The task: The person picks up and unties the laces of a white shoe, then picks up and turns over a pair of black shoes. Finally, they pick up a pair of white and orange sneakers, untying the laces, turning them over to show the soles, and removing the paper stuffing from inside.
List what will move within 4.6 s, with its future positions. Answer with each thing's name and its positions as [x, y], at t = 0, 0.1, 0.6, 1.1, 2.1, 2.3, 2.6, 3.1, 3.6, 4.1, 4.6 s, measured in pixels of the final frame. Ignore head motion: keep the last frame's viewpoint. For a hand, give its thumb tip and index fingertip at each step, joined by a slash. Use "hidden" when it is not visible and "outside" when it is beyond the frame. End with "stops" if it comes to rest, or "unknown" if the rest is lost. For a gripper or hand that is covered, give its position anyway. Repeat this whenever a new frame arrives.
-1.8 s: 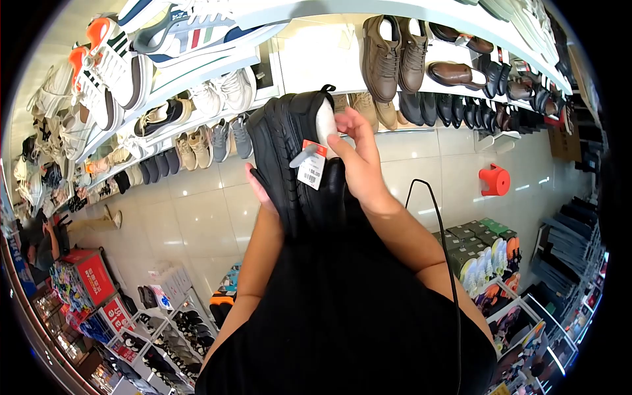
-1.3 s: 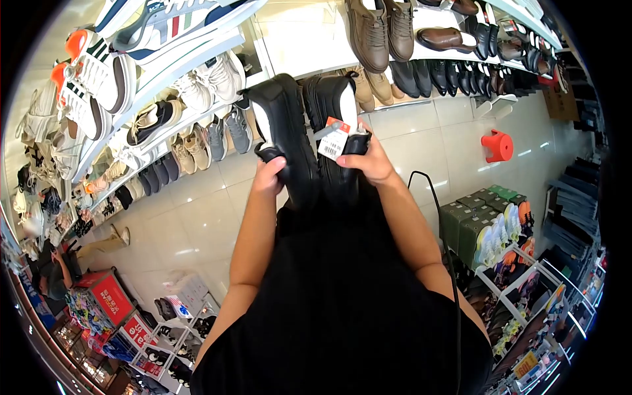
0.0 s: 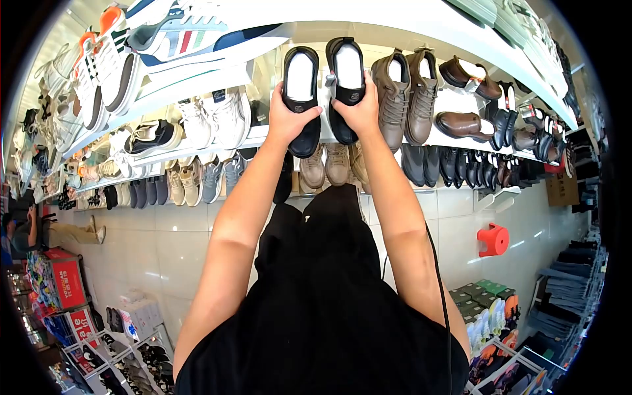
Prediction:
black leather shoe: [301, 101] [300, 97] [306, 94] [296, 114] stops
black leather shoe with tag: [345, 91] [346, 90] [340, 91] [335, 111] stops
left hand: [319, 109]/[283, 84] [318, 104]/[280, 81] [324, 100]/[292, 78] [284, 163]/[263, 146] [291, 293]/[287, 289] [267, 320]/[268, 322] [257, 331]/[259, 333] [214, 327]/[220, 328] [174, 296]/[183, 295] [96, 222]/[105, 218] [76, 175]/[85, 163]
right hand: [336, 100]/[366, 72] [334, 99]/[366, 71] [323, 101]/[361, 77] [341, 172]/[364, 154] [357, 283]/[360, 276] [362, 285]/[366, 278] [358, 276]/[359, 274] [239, 278]/[248, 268] [173, 270]/[179, 258] [81, 211]/[83, 201] [59, 146]/[59, 128]

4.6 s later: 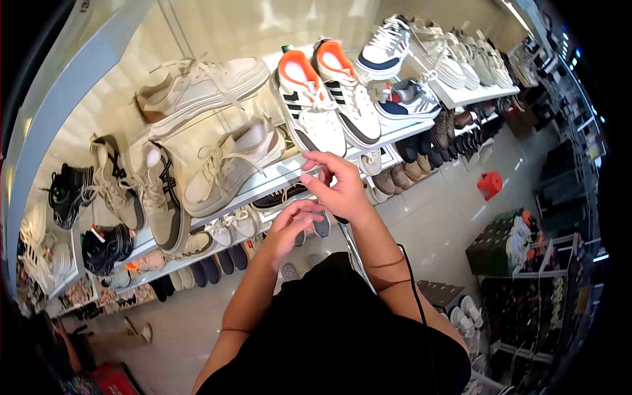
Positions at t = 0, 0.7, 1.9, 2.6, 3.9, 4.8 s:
white and orange sneaker: [308, 107] [310, 105] [307, 106] [308, 98] [363, 94] [403, 118]
white and orange sneaker with price tag: [349, 95] [349, 95] [349, 95] [341, 80] [391, 80] [417, 153]
white shoe stuffing: [334, 61] [334, 61] [334, 61] [334, 61] hidden [392, 129]
left hand: [309, 219]/[314, 203] [330, 123]/[310, 100] [311, 115]/[302, 112] [335, 85]/[350, 101] [392, 40]/[364, 62] [485, 55]/[432, 84]
right hand: [305, 181]/[304, 156] [351, 112]/[356, 98] [347, 91]/[346, 83] [349, 113]/[350, 107] [380, 165]/[345, 148] [390, 152]/[338, 169]

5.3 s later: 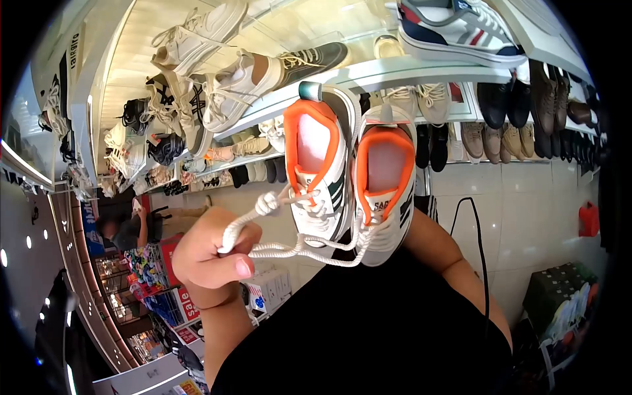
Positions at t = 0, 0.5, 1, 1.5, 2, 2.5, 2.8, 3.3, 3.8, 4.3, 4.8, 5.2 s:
white and orange sneaker: [318, 168] [357, 295] [392, 320] [466, 301] [496, 294] [484, 289] [476, 289] [462, 308] [417, 311] [395, 317] [381, 296] [387, 288]
white and orange sneaker with price tag: [385, 183] [382, 339] [399, 365] [461, 349] [489, 339] [483, 328] [480, 327] [436, 356] [390, 357] [375, 361] [372, 347] [371, 342]
left hand: [249, 274]/[221, 249] [323, 353]/[313, 348] [248, 356]/[246, 348] [384, 373]/[396, 330] [453, 374]/[472, 353] [444, 365]/[455, 360] [450, 364]/[462, 359] [410, 330]/[417, 301] [402, 320]/[409, 299] [382, 327]/[392, 312] [345, 274]/[382, 255] [369, 273]/[387, 256]
right hand: [374, 161]/[320, 148] [403, 262]/[375, 209] [420, 298]/[400, 240] [477, 306]/[455, 244] [500, 304]/[479, 242] [477, 321]/[468, 252] [457, 360]/[471, 296] [452, 353]/[470, 281] [405, 346]/[463, 302] [393, 347]/[432, 305] [382, 320]/[404, 294] [385, 306]/[403, 287]

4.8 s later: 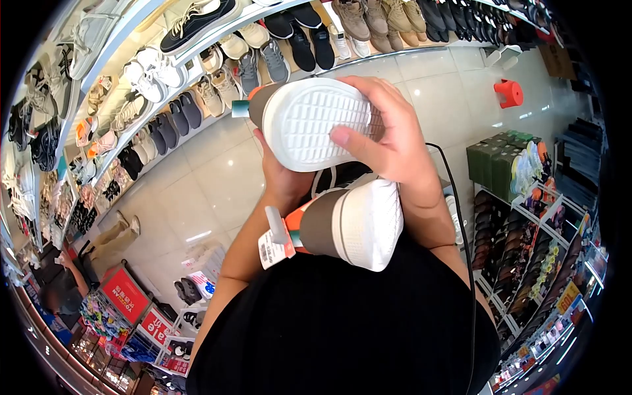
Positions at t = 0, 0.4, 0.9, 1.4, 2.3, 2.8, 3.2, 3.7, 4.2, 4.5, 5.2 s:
white and orange sneaker: [311, 123] [315, 118] [311, 128] [296, 125] [271, 83] [280, 143] [331, 105] [348, 130] [372, 109] [392, 96] [403, 94]
white and orange sneaker with price tag: [346, 225] [339, 222] [351, 211] [344, 198] [284, 209] [292, 229] [356, 197] [349, 195] [354, 177] [377, 149] [432, 127]
white shoe stuffing: hidden hidden hidden hidden hidden hidden hidden [373, 204] [416, 195] [418, 160] [441, 121]
left hand: [248, 125]/[289, 92] [281, 114]/[297, 98] [277, 132]/[292, 119] [235, 136]/[268, 124] [201, 121]/[241, 110] [223, 137]/[255, 130] [273, 132]/[292, 137] [354, 194]/[347, 173] [416, 280]/[394, 238] [413, 380]/[370, 294] [480, 217]/[433, 213]
right hand: [333, 137]/[340, 86] [324, 127]/[335, 91] [375, 143]/[371, 105] [391, 192]/[378, 165] [353, 234]/[347, 231] [351, 181]/[350, 165] [344, 166]/[331, 162] [370, 145]/[345, 139] [400, 121]/[373, 117] [394, 106]/[366, 107] [401, 171]/[411, 112]

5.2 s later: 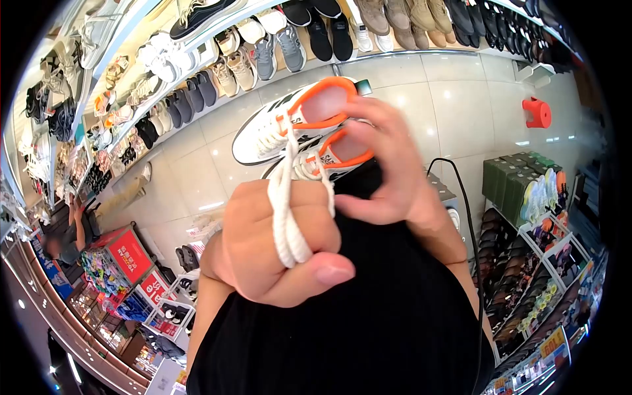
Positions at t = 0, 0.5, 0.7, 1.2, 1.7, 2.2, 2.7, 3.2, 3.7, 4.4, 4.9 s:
white and orange sneaker: [294, 118] [291, 116] [287, 113] [218, 177] [202, 170] [205, 177] [235, 194] [281, 254] [292, 257] [274, 251] [266, 242]
white and orange sneaker with price tag: [331, 156] [306, 170] [305, 175] [259, 151] [246, 144] [264, 119] [312, 126] [396, 115] [406, 103] [370, 103] [386, 114]
white shoe stuffing: [348, 148] [299, 149] [285, 149] [259, 151] [250, 157] [269, 123] [319, 145] [435, 143] [462, 152] [442, 164] [562, 219]
left hand: [360, 273]/[315, 250] [339, 276]/[354, 209] [272, 233]/[274, 169] [255, 105]/[322, 110] [204, 104]/[291, 101] [195, 112]/[267, 90] [236, 84]/[320, 48] [279, 73]/[390, 11] [267, 88]/outside [252, 70]/[381, 32] [259, 39]/[394, 15]
right hand: [338, 189]/[345, 128] [366, 117]/[365, 141] [339, 180]/[371, 165] [240, 320]/[256, 273] [224, 268]/[240, 251] [257, 261]/[269, 255] [362, 141]/[354, 104] [435, 123]/[427, 83] [433, 123]/[443, 91] [465, 176]/[492, 168] [506, 328]/[553, 189]

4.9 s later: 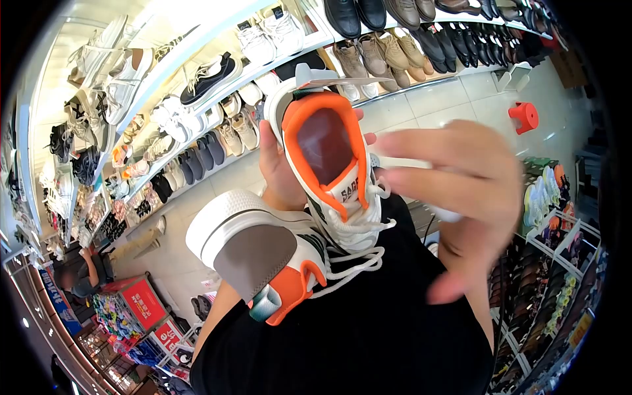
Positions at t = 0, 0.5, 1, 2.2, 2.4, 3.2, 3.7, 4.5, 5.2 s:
white and orange sneaker: [259, 255] [262, 257] [268, 258] [269, 269] [265, 266] [221, 283] [203, 298] [224, 287] [296, 175]
white and orange sneaker with price tag: [331, 163] [333, 160] [339, 163] [343, 170] [341, 173] [282, 184] [224, 214] [254, 202] [361, 118]
white shoe stuffing: [434, 193] [463, 160] [466, 158] [385, 188] [366, 190] hidden hidden hidden hidden
left hand: [246, 125]/[326, 92] [259, 123]/[333, 91] [273, 120]/[349, 95] [284, 135]/[346, 101] [274, 132]/[344, 102] [289, 232]/[239, 128] [219, 246]/[213, 164] [224, 208]/[244, 156] [344, 149]/[328, 110]
right hand: [424, 289]/[406, 176] [356, 249]/[377, 172] [359, 243]/[360, 166] [375, 205]/[350, 73] [357, 188]/[341, 88] [305, 200]/[310, 120] [245, 256]/[259, 246] [231, 286]/[199, 207] [346, 221]/[329, 184]

